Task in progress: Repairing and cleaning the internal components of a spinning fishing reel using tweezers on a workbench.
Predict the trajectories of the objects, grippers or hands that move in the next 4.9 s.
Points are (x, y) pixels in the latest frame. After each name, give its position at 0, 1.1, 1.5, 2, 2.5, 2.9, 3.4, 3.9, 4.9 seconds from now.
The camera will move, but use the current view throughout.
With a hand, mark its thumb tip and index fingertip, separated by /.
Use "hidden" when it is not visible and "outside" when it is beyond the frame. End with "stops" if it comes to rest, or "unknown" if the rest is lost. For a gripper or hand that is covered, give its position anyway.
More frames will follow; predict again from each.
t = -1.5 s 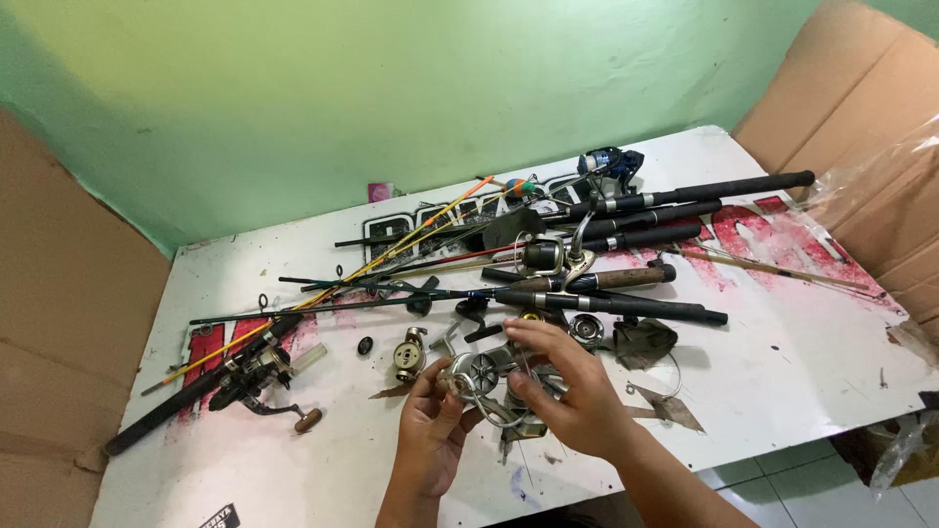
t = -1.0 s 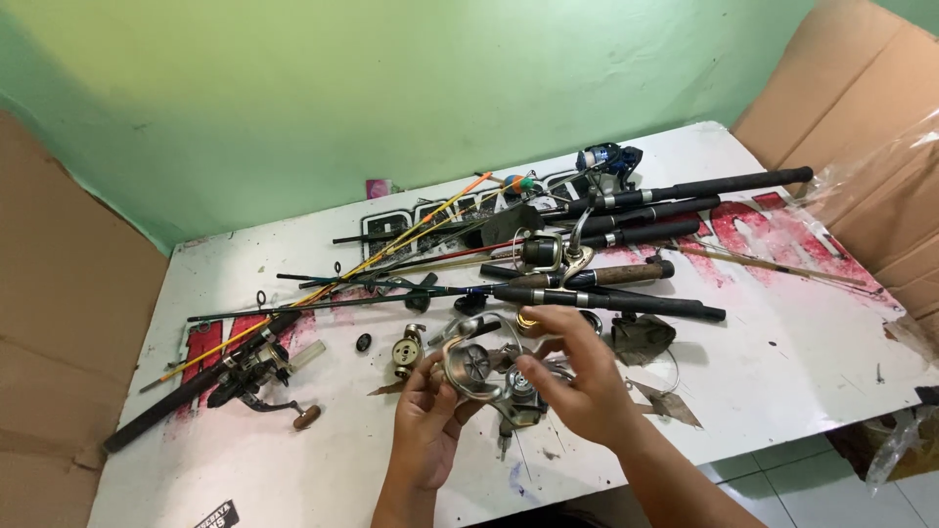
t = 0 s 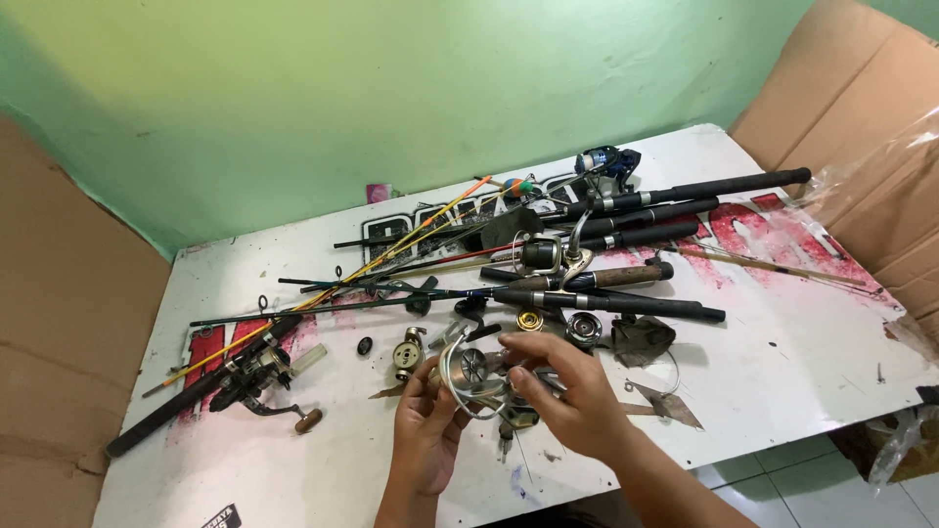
right hand: (512, 377)/(501, 342) (526, 388)/(521, 396) (515, 382)/(512, 327) (514, 378)/(510, 343) (515, 374)/(516, 323) (518, 395)/(514, 396) (514, 433)/(504, 431) (504, 390)/(508, 335) (518, 379)/(525, 343)

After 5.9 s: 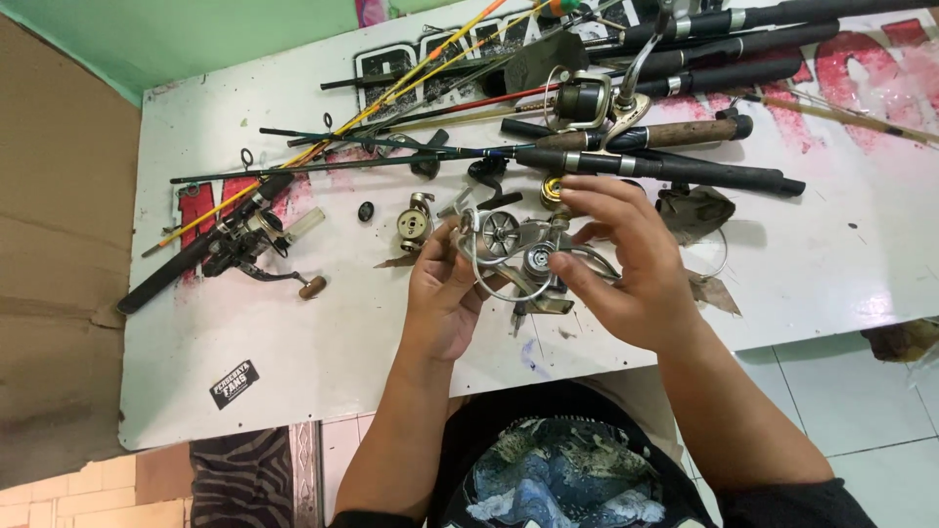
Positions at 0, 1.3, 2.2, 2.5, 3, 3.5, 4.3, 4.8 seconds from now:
silver spinning reel body with bail wire: (494, 241) (497, 243) (511, 259) (529, 252) (528, 252) (522, 262) stops
left hand: (461, 258)/(459, 224) (465, 259)/(461, 226) (500, 278)/(479, 235) (510, 270)/(494, 224) (516, 272)/(501, 225) (515, 274)/(507, 224) (532, 286)/(508, 231) (532, 279)/(507, 225)
right hand: (547, 254)/(561, 189) (551, 258)/(564, 202) (542, 261)/(550, 248) (571, 265)/(567, 244) (567, 266)/(569, 253) (552, 279)/(550, 259) (561, 282)/(557, 264) (555, 271)/(553, 260)

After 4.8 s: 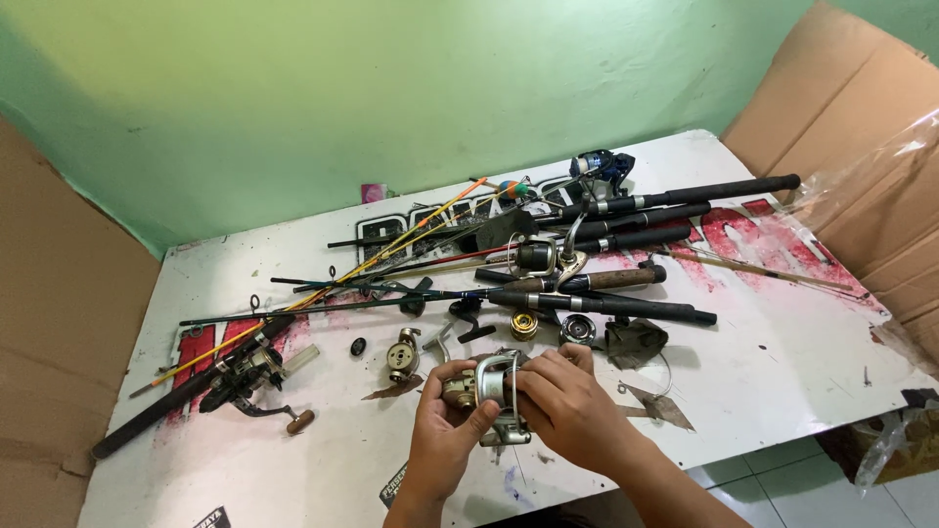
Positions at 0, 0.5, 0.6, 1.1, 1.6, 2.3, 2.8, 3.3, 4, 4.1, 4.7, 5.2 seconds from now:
silver spinning reel body with bail wire: (484, 390) (482, 390) (482, 390) (483, 392) (479, 390) (455, 385) (487, 406) (397, 407) (423, 423) (429, 425) (433, 425) (441, 428)
dark metal pliers: (533, 388) (533, 388) (533, 388) (533, 388) (533, 388) (533, 388) (533, 388) (533, 388) (524, 392) (524, 395) (540, 407) (512, 430)
left hand: (496, 408)/(473, 364) (496, 418)/(470, 368) (498, 414)/(469, 366) (500, 421)/(471, 370) (491, 414)/(468, 366) (433, 402)/(438, 374) (444, 406)/(464, 389) (366, 408)/(403, 401) (386, 419)/(417, 407) (398, 424)/(413, 408) (411, 423)/(411, 406) (431, 422)/(421, 409)
right hand: (514, 400)/(512, 389) (524, 405)/(513, 387) (521, 405)/(512, 387) (515, 401)/(514, 390) (515, 402)/(507, 385) (507, 442)/(517, 344) (485, 445)/(489, 372) (574, 371)/(577, 349) (546, 428)/(537, 389) (546, 426)/(541, 387) (552, 433)/(565, 428) (519, 448)/(541, 458)

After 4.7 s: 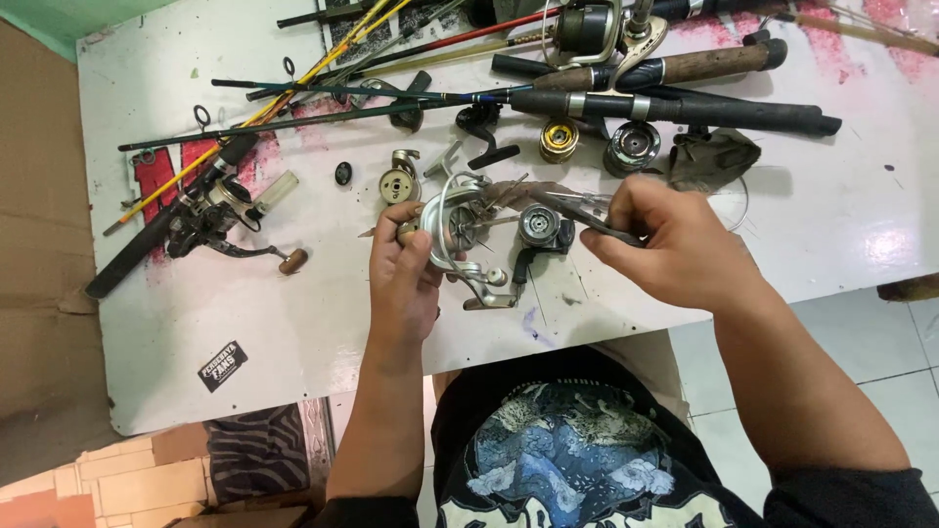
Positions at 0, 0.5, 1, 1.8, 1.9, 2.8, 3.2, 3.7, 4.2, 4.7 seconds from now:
silver spinning reel body with bail wire: (448, 232) (458, 236) (461, 239) (429, 215) (426, 218) (416, 238) (440, 244) (436, 227) (438, 215) (421, 213)
dark metal pliers: (590, 219) (548, 249) (549, 251) (634, 219) (618, 194) (617, 173) (570, 184) stops
slim silver screwdriver: (584, 198) (584, 198) (584, 198) (584, 198) (584, 198) (584, 198) (584, 198) (559, 210) hidden hidden
left hand: (418, 233)/(420, 209) (444, 231)/(432, 212) (458, 240)/(441, 214) (388, 211)/(396, 199) (380, 217)/(406, 206) (372, 231)/(426, 223) (397, 229)/(452, 230) (394, 216)/(459, 220) (408, 220)/(440, 202) (422, 232)/(405, 176)
right hand: (600, 245)/(620, 241) (554, 265)/(582, 275) (543, 256)/(586, 270) (594, 226)/(609, 242) (609, 209)/(638, 227) (622, 180)/(620, 183) (577, 192)/(571, 187) (580, 187)/(582, 184) (591, 200)/(578, 170) (548, 260)/(529, 228)

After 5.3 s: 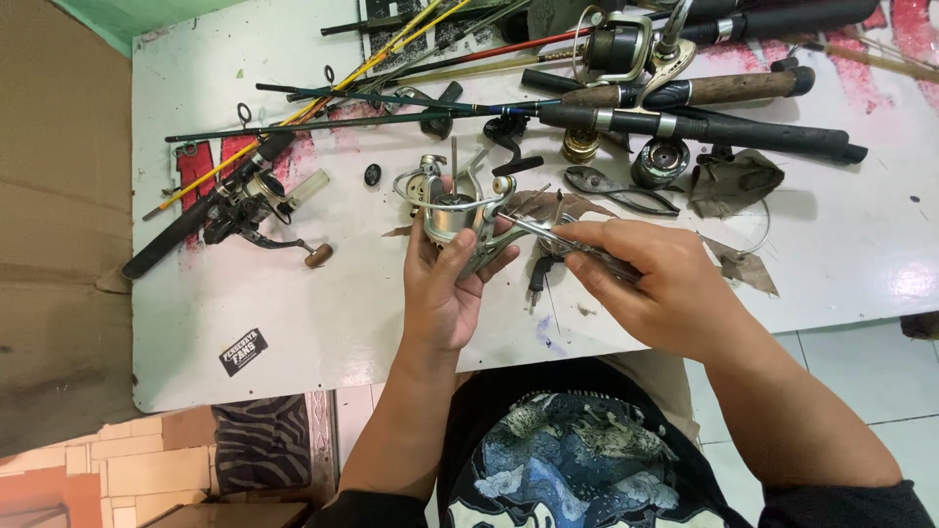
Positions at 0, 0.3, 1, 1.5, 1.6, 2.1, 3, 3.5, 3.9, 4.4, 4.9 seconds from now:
silver spinning reel body with bail wire: (458, 219) (450, 219) (467, 194) (468, 197) (468, 197) (463, 201) (462, 198) (455, 209) (448, 209) (432, 205) (431, 213)
slim silver screwdriver: (565, 243) (547, 245) hidden (617, 365) (627, 378) (599, 302) (583, 278) (543, 304) (521, 300) (563, 260) (528, 298)
left hand: (468, 238)/(448, 181) (477, 239)/(436, 184) (489, 219)/(452, 147) (492, 218)/(454, 147) (493, 216)/(457, 147) (489, 221)/(449, 154) (488, 214)/(450, 150) (486, 223)/(438, 169) (479, 226)/(431, 170) (424, 203)/(423, 170) (444, 205)/(432, 176)
right hand: (574, 268)/(558, 234) (576, 246)/(554, 254) (588, 244)/(588, 229) (585, 238)/(598, 231) (588, 236)/(599, 231) (578, 231)/(584, 245) (578, 217)/(585, 209) (572, 231)/(571, 213) (561, 234)/(560, 214) (604, 243)/(602, 218) (595, 246)/(561, 243)

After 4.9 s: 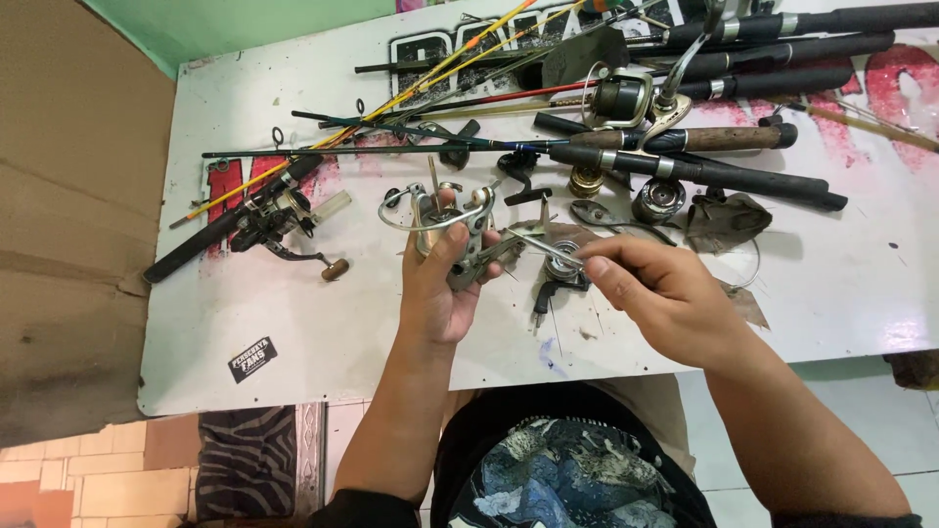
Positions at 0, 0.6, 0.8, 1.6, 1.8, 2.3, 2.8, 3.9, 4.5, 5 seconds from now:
silver spinning reel body with bail wire: (448, 232) (447, 237) (448, 240) (454, 233) (452, 233) (453, 236) (457, 236) (470, 224) (464, 233) (462, 234)
slim silver screwdriver: (568, 257) (555, 257) (556, 264) (558, 248) (560, 246) (554, 238) (560, 235) (564, 233) (579, 264) (578, 257)
left hand: (461, 225)/(450, 199) (476, 235)/(448, 207) (483, 241)/(452, 210) (490, 236)/(458, 212) (485, 231)/(453, 210) (490, 235)/(454, 214) (496, 235)/(457, 215) (503, 231)/(473, 201) (499, 238)/(470, 210) (500, 239)/(470, 212)
right hand: (601, 265)/(570, 262) (580, 273)/(561, 265) (582, 260)/(573, 305) (568, 260)/(579, 248) (557, 265)/(574, 243) (573, 237)/(569, 233) (572, 223)/(593, 241) (605, 260)/(576, 228) (592, 287)/(577, 265) (595, 275)/(593, 261)

